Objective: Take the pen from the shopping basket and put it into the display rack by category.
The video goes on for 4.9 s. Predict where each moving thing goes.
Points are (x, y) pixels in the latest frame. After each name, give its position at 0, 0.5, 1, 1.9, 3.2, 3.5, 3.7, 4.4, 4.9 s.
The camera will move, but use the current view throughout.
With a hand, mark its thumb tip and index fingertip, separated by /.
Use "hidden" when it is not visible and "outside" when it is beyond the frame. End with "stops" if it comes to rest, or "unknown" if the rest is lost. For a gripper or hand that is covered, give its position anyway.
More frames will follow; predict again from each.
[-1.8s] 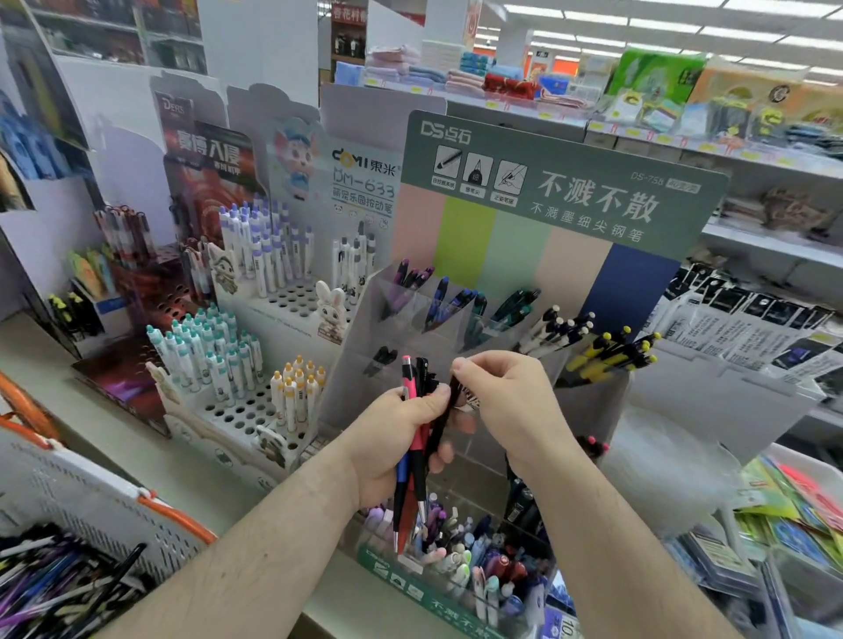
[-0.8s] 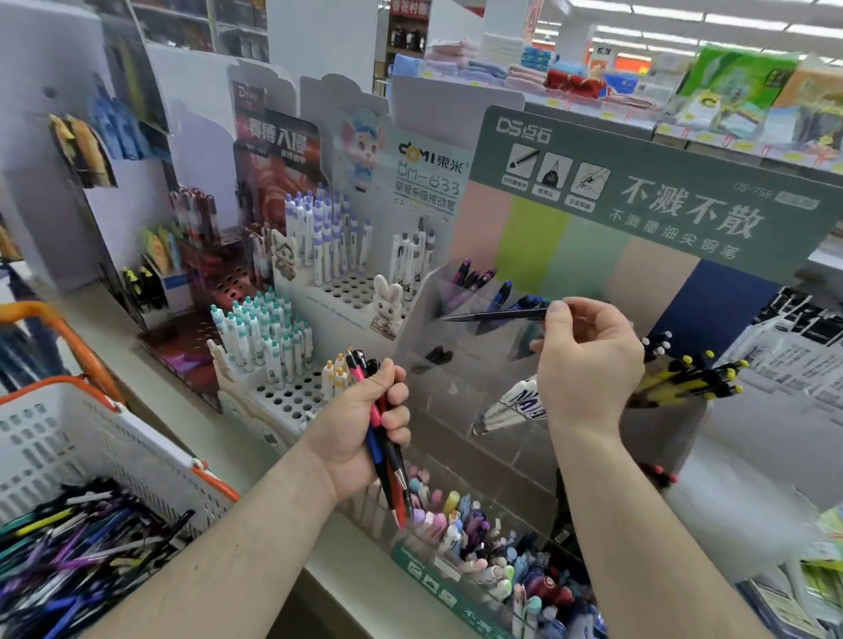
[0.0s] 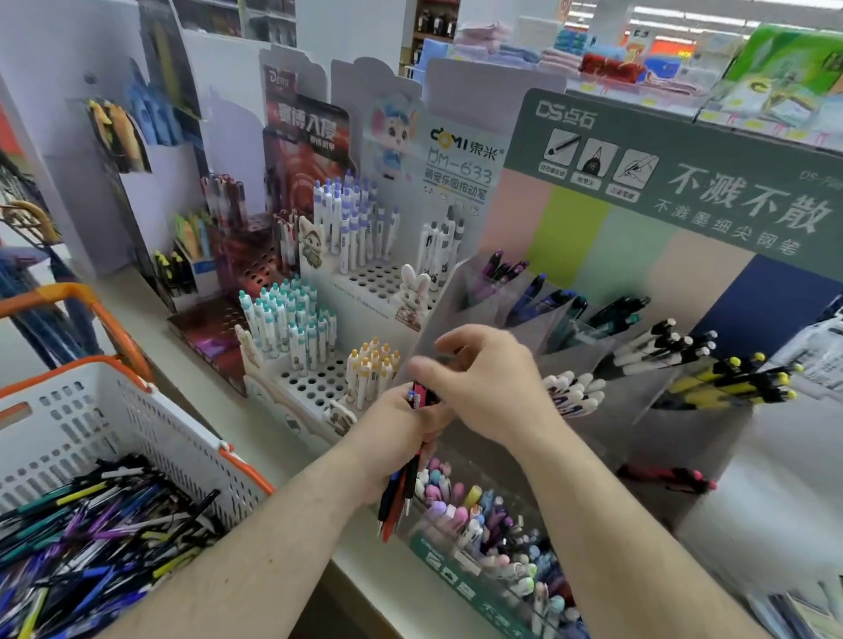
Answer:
bunch of assorted pens: (403, 468) (423, 444) (498, 455) (538, 490) (452, 454) (427, 448) (427, 448) (443, 474) (422, 449)
pink and black pen: (418, 399) (515, 366) (626, 383) (646, 470) hidden hidden hidden hidden hidden
red pen: (396, 501) (423, 470) (495, 482) (531, 517) (511, 373) (554, 359) (510, 368) hidden hidden
black pen: hidden hidden hidden hidden hidden hidden (439, 449) (479, 449) (505, 374)
blue pen with black grip: (405, 443) (412, 443) (487, 448) (527, 491) (441, 453) (420, 448) (414, 457) (429, 484) (420, 465)
left hand: (447, 415)/(439, 423) (439, 358)/(456, 372) (521, 371)/(534, 377) (591, 421)/(587, 440) (437, 348)/(476, 358) (440, 366)/(464, 367) (450, 391)/(475, 380) (492, 423)/(521, 440) (438, 371)/(468, 363)
right hand: (410, 358)/(426, 354) (577, 337)/(575, 350) (718, 368)/(718, 372) (653, 439)/(667, 450) (602, 388)/(599, 381) (605, 346)/(598, 349) (534, 352)/(524, 353) (479, 374)/(490, 400) (572, 364)/(574, 356)

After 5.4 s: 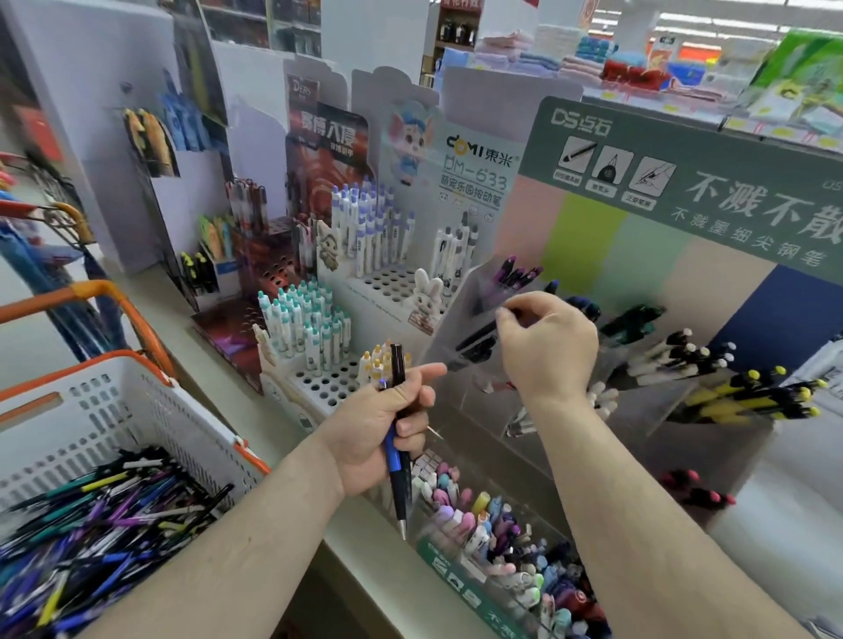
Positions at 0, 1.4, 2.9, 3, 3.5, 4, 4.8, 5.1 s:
black pen: (399, 408) (463, 352) hidden hidden hidden hidden hidden hidden
blue pen with black grip: (393, 453) (391, 449) (513, 375) (546, 357) (657, 281) (547, 301) hidden hidden
left hand: (424, 378)/(447, 373) (386, 339)/(439, 336) (488, 376)/(501, 393) (478, 356)/(506, 370) (490, 329)/(519, 317) (458, 349)/(483, 332) (339, 410)/(364, 394) (211, 501)/(230, 485)
right hand: (503, 302)/(498, 302) (539, 328)/(535, 339) (565, 335)/(567, 349) (614, 328)/(612, 339) (758, 272)/(756, 283) (579, 268)/(568, 270) (348, 366)/(339, 367) (224, 470)/(233, 459)

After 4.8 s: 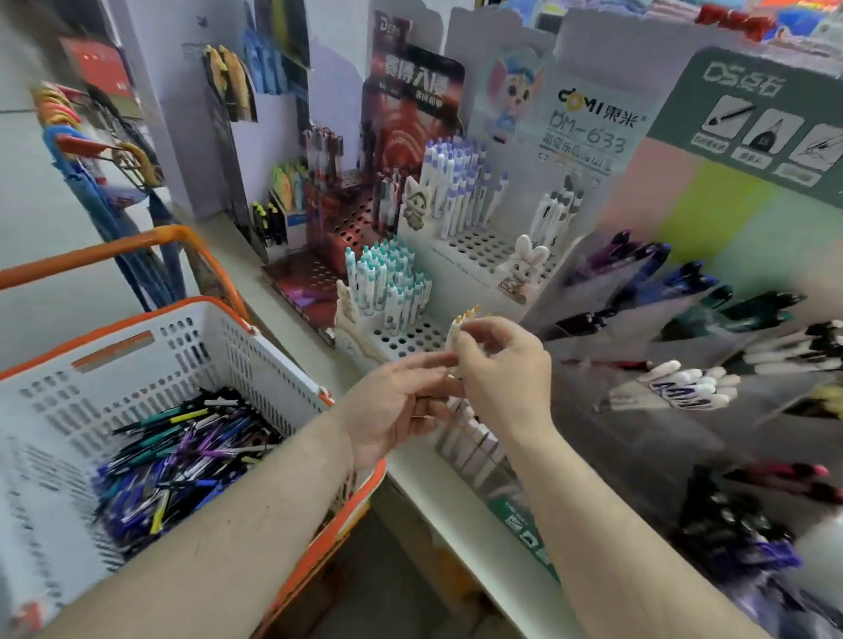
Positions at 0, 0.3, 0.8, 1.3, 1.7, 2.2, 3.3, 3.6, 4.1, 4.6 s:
bunch of blue and pink pens: hidden hidden hidden hidden (285, 563) (231, 511) (180, 399) (174, 401) (151, 419) (246, 451)
slim black pen: hidden hidden hidden hidden hidden hidden (254, 444) (241, 443) (282, 440) (348, 412)
pink and black pen: hidden hidden hidden hidden hidden hidden (127, 357) (121, 356) (127, 345) (251, 380)
left hand: (449, 375)/(471, 361) (311, 447)/(325, 433) (259, 597)/(235, 549) (286, 587)/(266, 550) (271, 607)/(263, 566) (258, 513)/(243, 511) (208, 366)/(207, 374) (215, 380)/(195, 381) (208, 407)/(187, 397) (289, 467)/(288, 452)
right hand: (458, 332)/(452, 333) (323, 420)/(328, 410) (299, 440)/(330, 408) (305, 436)/(333, 414) (307, 435)/(334, 413) (310, 431)/(333, 417) (267, 428)/(227, 454) (248, 410)/(209, 448) (290, 410)/(292, 401) (338, 401)/(415, 368)

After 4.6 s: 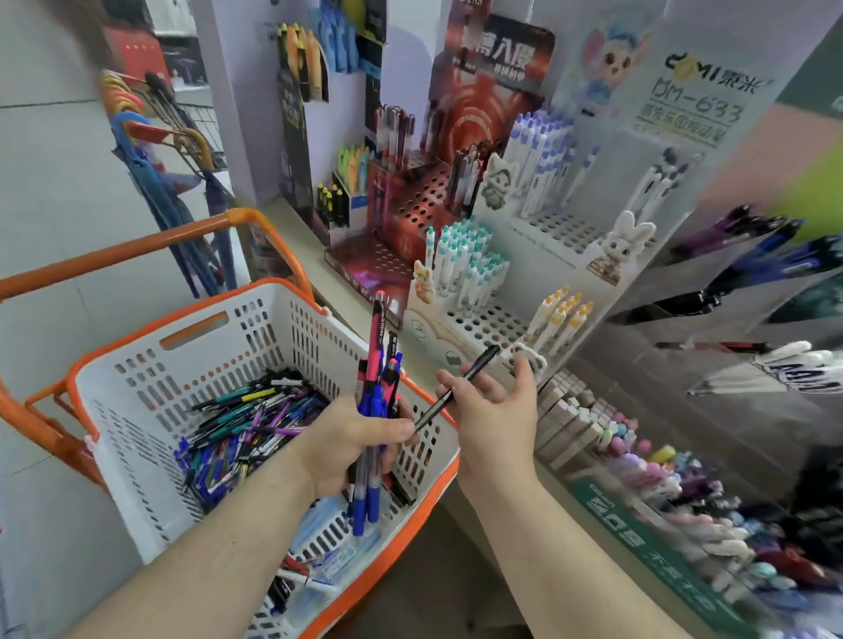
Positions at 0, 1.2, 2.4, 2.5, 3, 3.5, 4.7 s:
bunch of blue and pink pens: (373, 422) (616, 348) (584, 376) (578, 369) (706, 375) (764, 390) (735, 431)
slim black pen: (454, 389) (727, 322) hidden hidden hidden hidden hidden
pink and black pen: (374, 353) (596, 276) (671, 304) (739, 292) (795, 371) outside hidden
pink and black pen: hidden hidden hidden hidden hidden (784, 337) (812, 408)
left hand: (417, 439)/(411, 424) (665, 321)/(629, 318) (628, 398)/(613, 386) (620, 391)/(614, 375) (753, 340)/(752, 339) outside/(798, 357) (797, 461)/(797, 446)
right hand: (449, 377)/(518, 346) (801, 320)/(834, 308) (691, 261)/(698, 253) (792, 255)/(805, 249) outside outside outside

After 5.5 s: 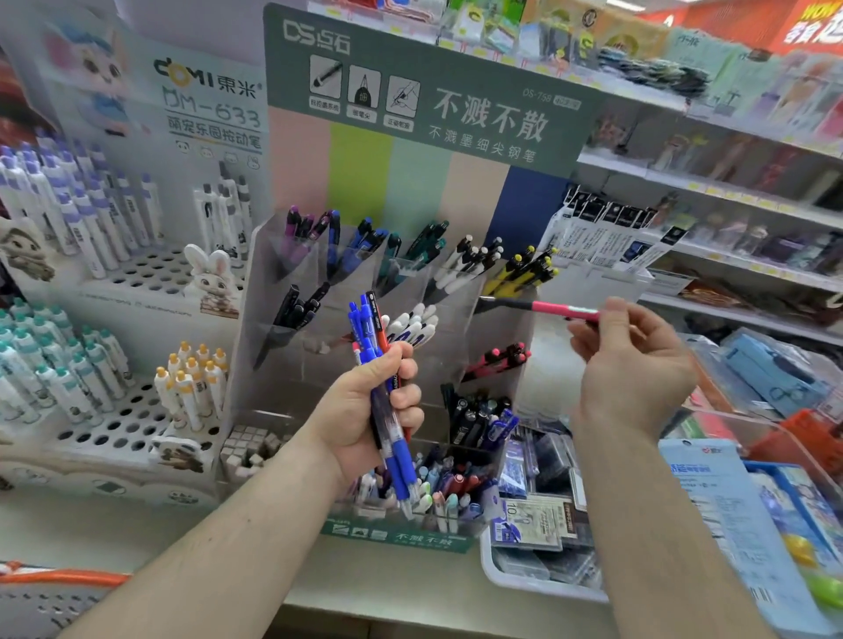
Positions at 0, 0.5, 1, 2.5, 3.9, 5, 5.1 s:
bunch of blue and pink pens: (383, 402) (380, 421) (376, 432) (213, 422) (194, 453) (146, 473) (143, 474)
pink and black pen: (551, 308) (490, 356) hidden hidden hidden hidden hidden
red pen: hidden hidden hidden (355, 312) hidden (329, 339) (329, 339)
clear blue gel pen: hidden hidden hidden hidden (240, 441) (267, 393) (274, 403)
left hand: (413, 356)/(413, 353) (423, 392)/(414, 383) (425, 430)/(420, 416) (233, 359)/(245, 359) (243, 400)/(251, 416) (158, 402)/(173, 410) (157, 403)/(172, 411)
right hand: (609, 300)/(610, 304) (504, 310)/(499, 322) (403, 335)/(407, 337) (390, 262)/(391, 270) (266, 360)/(268, 375) (274, 371)/(289, 383) (270, 386)/(286, 396)

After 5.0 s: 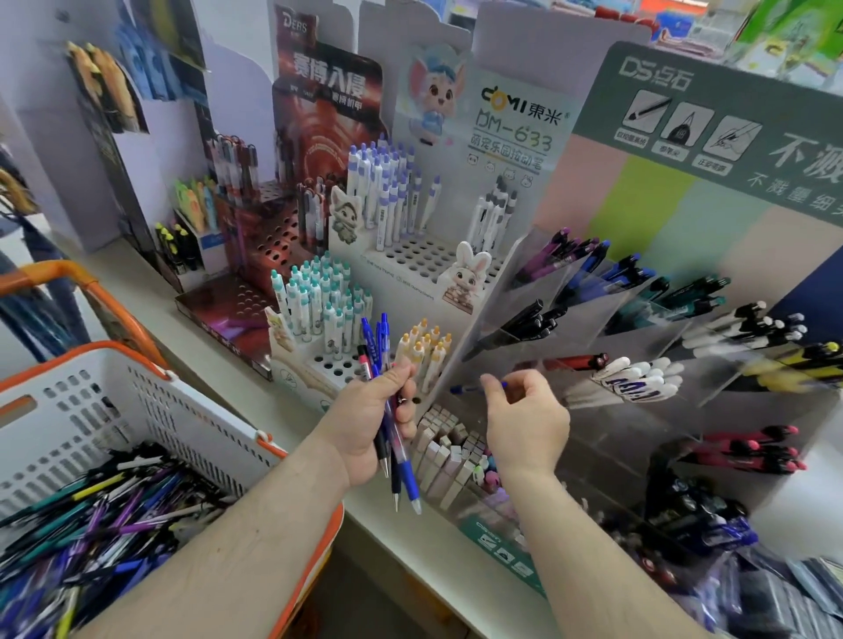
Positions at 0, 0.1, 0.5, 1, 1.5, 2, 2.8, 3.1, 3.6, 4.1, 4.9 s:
bunch of blue and pink pens: (389, 415) (387, 415) (404, 426) (406, 444) (396, 420) (384, 419) (394, 462) (383, 445) (392, 438) (392, 446) hidden
clear blue gel pen: (481, 387) (481, 399) (479, 402) (477, 407) (477, 407) hidden hidden hidden hidden hidden hidden
clear blue gel pen: hidden hidden hidden (495, 369) (480, 367) (494, 385) (482, 394) (477, 398) (477, 398) hidden hidden
clear blue gel pen: hidden hidden hidden hidden hidden (371, 360) (459, 379) (491, 367) (533, 365) (467, 395) hidden
clear blue gel pen: hidden hidden hidden hidden hidden hidden (384, 488) (382, 461) (389, 449) (398, 455) (477, 383)
left hand: (414, 363)/(418, 373) (414, 364)/(418, 374) (450, 408)/(439, 408) (463, 428)/(452, 431) (429, 368)/(436, 377) (417, 366)/(417, 372) (464, 441)/(457, 434) (427, 378)/(443, 386) (416, 347)/(422, 366) (438, 387)/(432, 394) (417, 377)/(438, 385)
right hand: (490, 370)/(498, 386) (479, 382)/(489, 396) (446, 369)/(463, 394) (536, 333)/(526, 352) (529, 367)/(514, 371) (495, 374)/(491, 379) (473, 337)/(459, 351) (546, 346)/(529, 345) (578, 355)/(567, 354) (476, 385)/(475, 379) (536, 365)/(527, 371)

